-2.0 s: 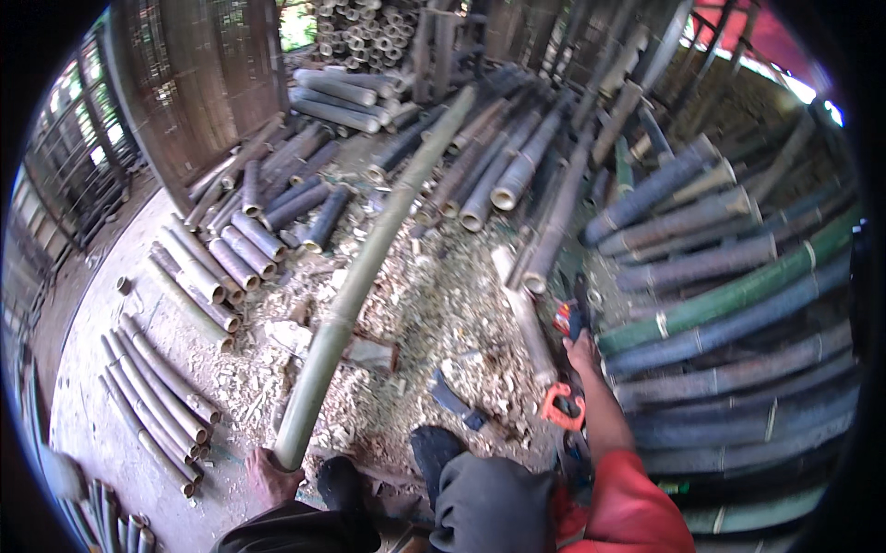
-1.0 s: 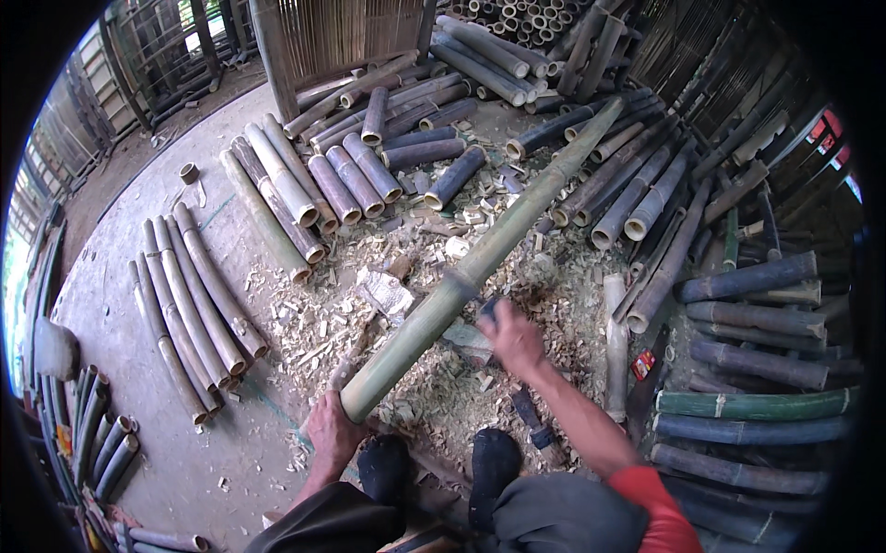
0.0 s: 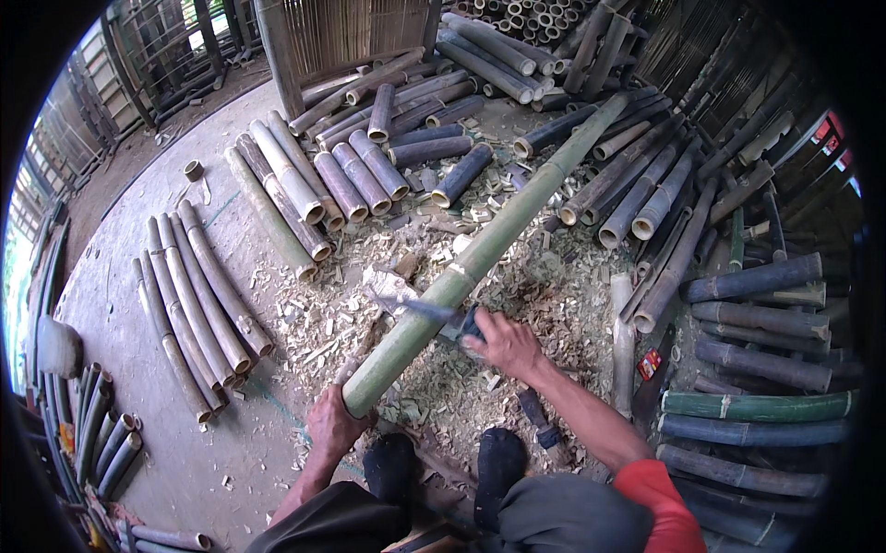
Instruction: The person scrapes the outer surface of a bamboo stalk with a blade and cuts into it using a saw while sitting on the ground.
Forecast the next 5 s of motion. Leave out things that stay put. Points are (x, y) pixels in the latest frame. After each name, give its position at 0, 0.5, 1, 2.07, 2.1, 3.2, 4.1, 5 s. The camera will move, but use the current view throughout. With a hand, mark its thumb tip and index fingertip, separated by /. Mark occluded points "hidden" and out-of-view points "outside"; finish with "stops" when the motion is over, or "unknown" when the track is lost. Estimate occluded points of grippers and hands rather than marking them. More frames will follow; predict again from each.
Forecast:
curved knife with dark handle: (436, 312) (427, 324) (467, 275) (466, 272) (467, 270) (503, 265) (496, 282) (442, 309)
left hand: (374, 414)/(343, 385) (373, 422)/(348, 391) (376, 420)/(344, 392) (362, 427)/(362, 407) (360, 427)/(359, 406) (361, 421)/(339, 394) (352, 423)/(339, 402) (340, 415)/(338, 400)
right hand: (474, 324)/(488, 315) (470, 315)/(481, 312) (477, 300)/(495, 298) (488, 299)/(504, 295) (476, 311)/(491, 307) (488, 304)/(501, 306) (486, 311)/(497, 309) (472, 319)/(486, 317)

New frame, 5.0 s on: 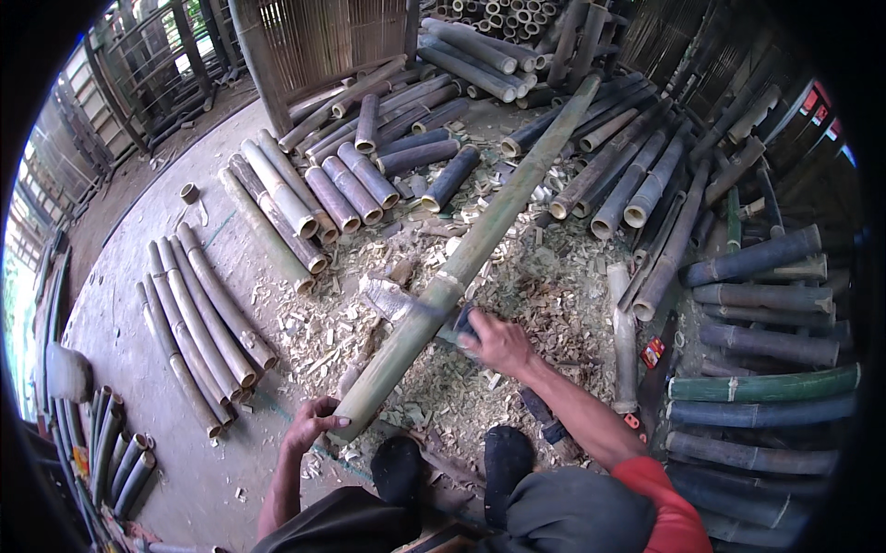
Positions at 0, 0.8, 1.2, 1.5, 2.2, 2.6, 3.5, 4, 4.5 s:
long green bamboo stalk: (448, 283) (439, 296) (433, 297) (432, 316) (434, 308) (440, 301) (457, 299) (439, 295) (438, 294)
curved knife with dark handle: (438, 312) (496, 302) (497, 296) (458, 306) (450, 307) (464, 292) (487, 285) (432, 324) (456, 291)
left hand: (346, 423)/(344, 408) (321, 490)/(303, 472) (334, 471)/(312, 445) (363, 444)/(334, 418) (380, 431)/(346, 411) (379, 425)/(346, 407) (395, 439)/(375, 409) (382, 433)/(368, 408) (387, 424)/(357, 409)
right hand: (468, 321)/(482, 317) (477, 345)/(506, 334) (489, 339)/(513, 329) (474, 347)/(490, 337) (478, 322)/(494, 317) (483, 304)/(496, 308) (495, 309)/(510, 312) (474, 327)/(486, 317) (476, 306)/(489, 306)

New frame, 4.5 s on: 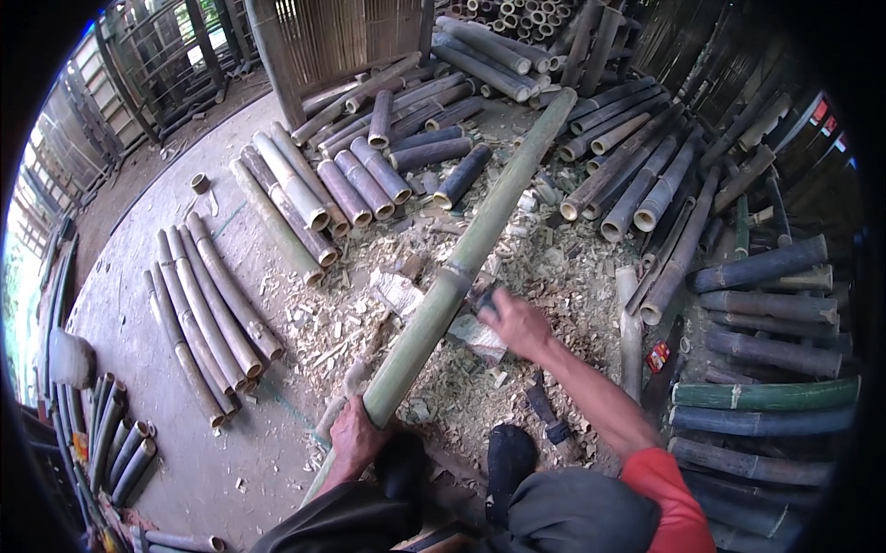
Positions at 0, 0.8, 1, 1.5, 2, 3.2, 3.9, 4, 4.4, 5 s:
curved knife with dark handle: (467, 288) (491, 269) (478, 282) (435, 315) (465, 290) (455, 302) (470, 289) (487, 267) (434, 312) (430, 320)
left hand: (392, 419)/(363, 402) (384, 429)/(367, 390) (385, 428)/(361, 390) (387, 424)/(355, 402) (388, 427)/(358, 399) (383, 428)/(356, 406) (388, 426)/(355, 398) (388, 425)/(355, 396) (382, 432)/(359, 408) (380, 443)/(383, 410)
right hand: (486, 303)/(499, 304) (492, 306)/(509, 301) (487, 305)/(501, 301) (475, 315)/(490, 296) (483, 304)/(497, 302) (479, 313)/(494, 309) (481, 307)/(496, 300) (486, 295)/(501, 295) (474, 312)/(488, 308) (470, 322)/(484, 313)

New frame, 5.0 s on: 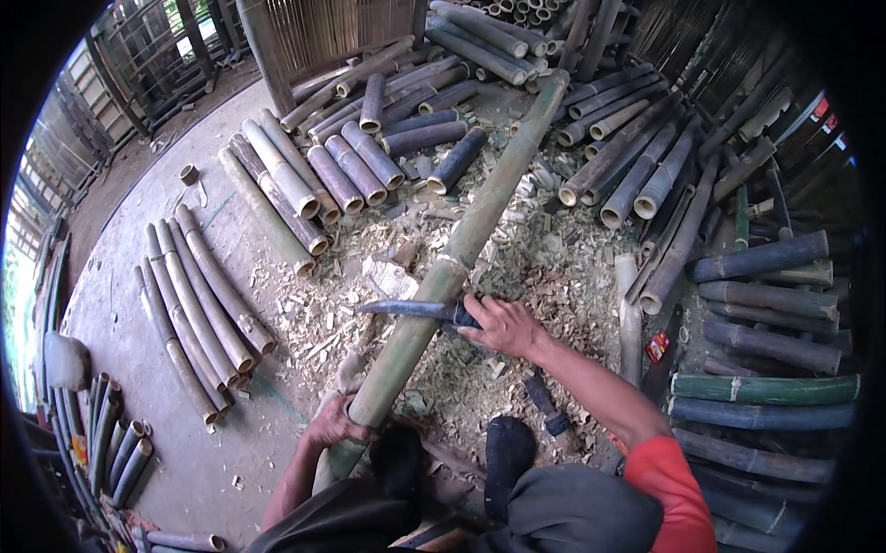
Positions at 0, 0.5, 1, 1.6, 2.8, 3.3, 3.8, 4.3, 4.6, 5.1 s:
long green bamboo stalk: (443, 282) (446, 281) (422, 310) (426, 306) (432, 306) (431, 310) (424, 317) (426, 313) (424, 310) (438, 311)
curved knife with dark handle: (425, 310) (510, 289) (513, 299) (511, 300) (486, 238) (473, 267) (433, 295) (456, 289) (447, 285) (498, 226)
left hand: (376, 437)/(378, 404) (398, 410)/(375, 371) (357, 483)/(337, 445) (402, 415)/(375, 383) (392, 442)/(364, 423) (391, 448)/(363, 414) (392, 441)/(365, 414) (390, 439)/(356, 400) (388, 438)/(364, 411) (390, 435)/(361, 396)
right hand: (466, 312)/(481, 302) (493, 340)/(518, 322) (492, 341)/(507, 326) (491, 343)/(508, 326) (489, 276)/(503, 280) (482, 292)/(496, 287) (470, 303)/(484, 289) (480, 294)/(492, 291) (473, 292)/(487, 285) (488, 271)/(502, 272)

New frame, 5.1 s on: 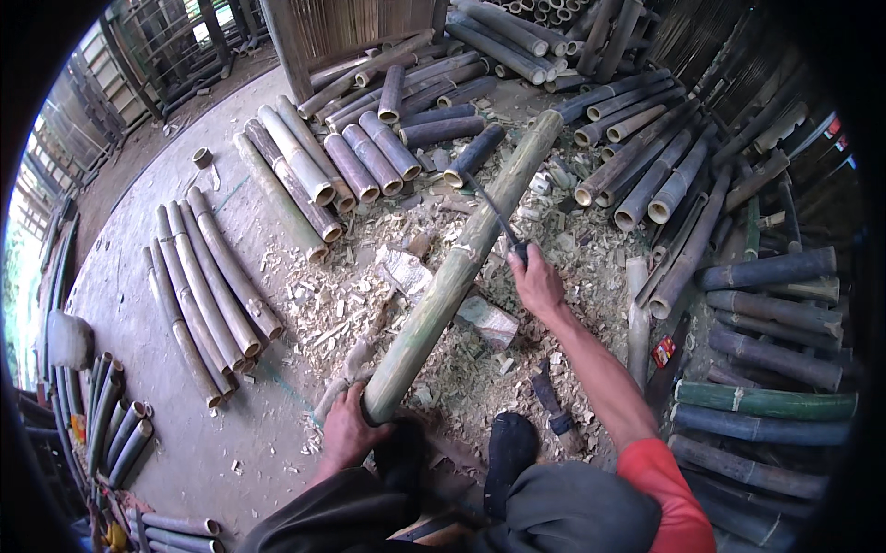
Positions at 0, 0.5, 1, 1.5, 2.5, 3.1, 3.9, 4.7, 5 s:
long green bamboo stalk: (438, 304) (432, 296) (425, 304) (435, 300) (427, 302) (429, 306) (434, 289) (424, 310) (423, 314)
curved knife with dark handle: (500, 220) (456, 272) (434, 286) (492, 245) (438, 289) (441, 295) (526, 251) (474, 312) (529, 257)
left hand: (388, 429)/(359, 389) (387, 424)/(364, 394) (379, 432)/(372, 397) (388, 415)/(355, 383) (372, 426)/(372, 394) (379, 416)/(355, 376) (383, 413)/(356, 375) (360, 471)/(343, 436) (379, 439)/(351, 402)
right hand: (490, 265)/(504, 267) (476, 289)/(491, 285) (472, 290)/(486, 285) (483, 273)/(497, 273) (477, 293)/(491, 292) (477, 296)/(494, 293) (508, 287)/(526, 285) (492, 347)/(509, 323) (519, 288)/(534, 287)

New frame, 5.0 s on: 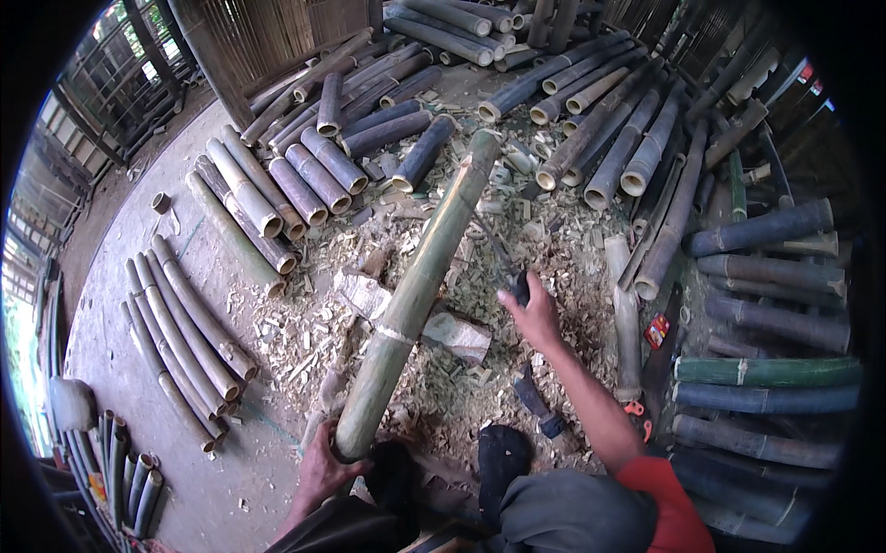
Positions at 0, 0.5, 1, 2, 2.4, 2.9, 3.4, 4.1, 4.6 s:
long green bamboo stalk: (397, 332) (408, 321) (408, 318) (406, 316) (408, 316) (405, 317) (405, 317) (402, 322) (409, 323)
curved knife with dark handle: (503, 257) (454, 192) (478, 192) (485, 180) (495, 178) (486, 185) (466, 199) (495, 173) (524, 147)
left hand: (369, 464)/(338, 429) (377, 436)/(347, 411) (378, 443)/(346, 413) (367, 447)/(357, 417) (377, 436)/(343, 409) (372, 443)/(351, 412) (377, 439)/(340, 406) (369, 443)/(354, 407) (363, 440)/(345, 405)
right hand: (495, 292)/(512, 287) (491, 188)/(508, 188) (491, 196)/(509, 196) (496, 193)/(512, 190) (497, 193)/(512, 192) (498, 198)/(515, 192) (498, 203)/(513, 199) (499, 183)/(517, 187) (505, 179)/(525, 185)

